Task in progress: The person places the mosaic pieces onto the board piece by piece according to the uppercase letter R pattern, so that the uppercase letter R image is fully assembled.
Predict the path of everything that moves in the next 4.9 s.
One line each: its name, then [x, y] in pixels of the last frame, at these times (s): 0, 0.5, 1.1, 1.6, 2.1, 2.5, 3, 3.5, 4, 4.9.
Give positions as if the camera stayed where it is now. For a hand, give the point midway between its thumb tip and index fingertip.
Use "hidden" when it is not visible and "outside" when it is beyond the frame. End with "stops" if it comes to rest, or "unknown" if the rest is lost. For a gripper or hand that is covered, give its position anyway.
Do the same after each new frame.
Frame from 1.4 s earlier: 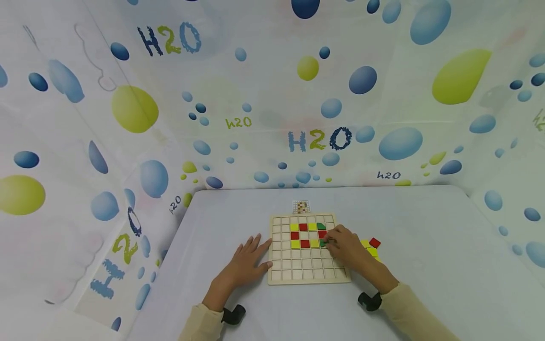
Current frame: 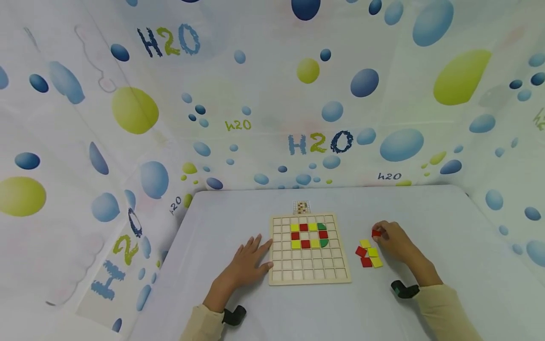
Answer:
red square tile: [376, 233] [358, 229] [330, 235] [300, 250] [296, 254] stops
yellow square tile: [365, 244] [365, 244] [365, 244] [365, 244] [365, 244] [365, 244] [365, 244] [366, 244] [361, 237] [350, 239]
right hand: [367, 235] [350, 230] [321, 238] [290, 255] [288, 258] [287, 256] [305, 248] [362, 241] [355, 239] [341, 240]

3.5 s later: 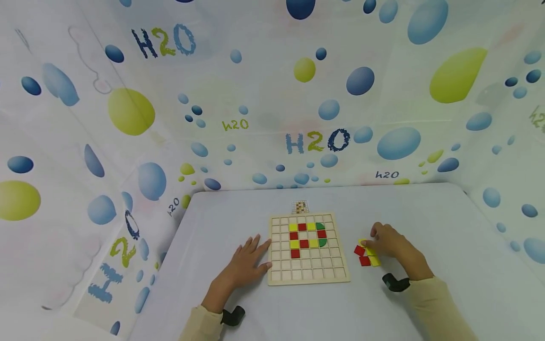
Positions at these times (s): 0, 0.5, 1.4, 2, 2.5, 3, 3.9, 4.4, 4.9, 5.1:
yellow square tile: [364, 242] [360, 236] [348, 238] [324, 243] [306, 254] stops
yellow square tile: [371, 252] [371, 252] [371, 252] [371, 252] [371, 252] [371, 252] [371, 252] [373, 248] [369, 242] [367, 239]
right hand: [361, 239] [353, 238] [339, 239] [316, 244] [298, 257] [298, 258] [324, 250] [365, 249] [360, 244] [357, 241]

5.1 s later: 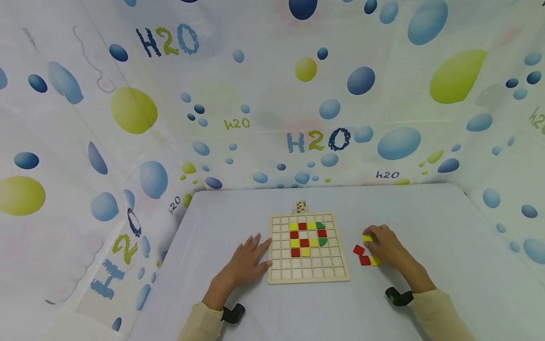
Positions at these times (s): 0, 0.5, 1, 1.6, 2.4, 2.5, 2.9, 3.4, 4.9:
yellow square tile: [367, 239] [357, 234] [329, 242] [297, 262] stops
red square tile: [359, 250] [359, 250] [359, 250] [359, 250] [359, 250] [359, 250] [360, 248] [356, 245] [316, 260]
right hand: [358, 240] [347, 236] [320, 244] [289, 264] [298, 262] [308, 257] [351, 248] [346, 248] [308, 264]

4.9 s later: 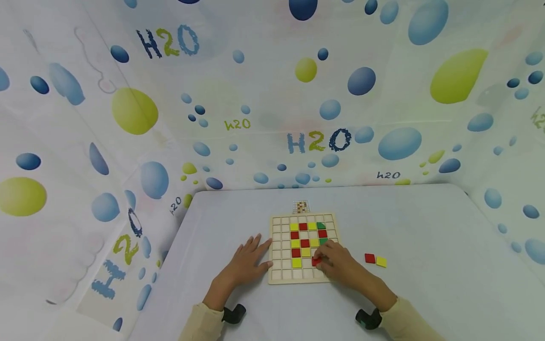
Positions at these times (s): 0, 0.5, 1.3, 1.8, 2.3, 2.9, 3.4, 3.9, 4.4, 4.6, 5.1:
red square tile: [370, 259] [370, 259] [370, 259] [371, 255] [369, 252] [352, 248] [314, 257] [297, 274] stops
right hand: [308, 265] [308, 265] [322, 263] [358, 257] [361, 254] [342, 249] [305, 257] [289, 277] [290, 277] [294, 276] [347, 250]

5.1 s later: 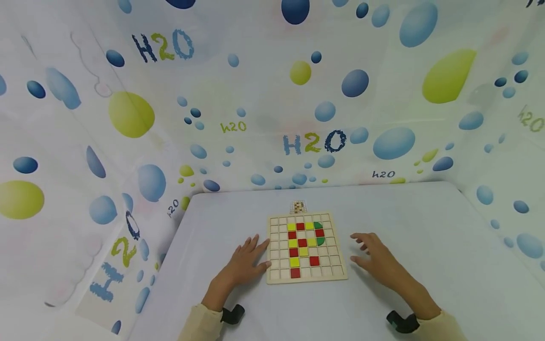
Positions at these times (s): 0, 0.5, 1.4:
right hand: [343, 248] [367, 261] unknown

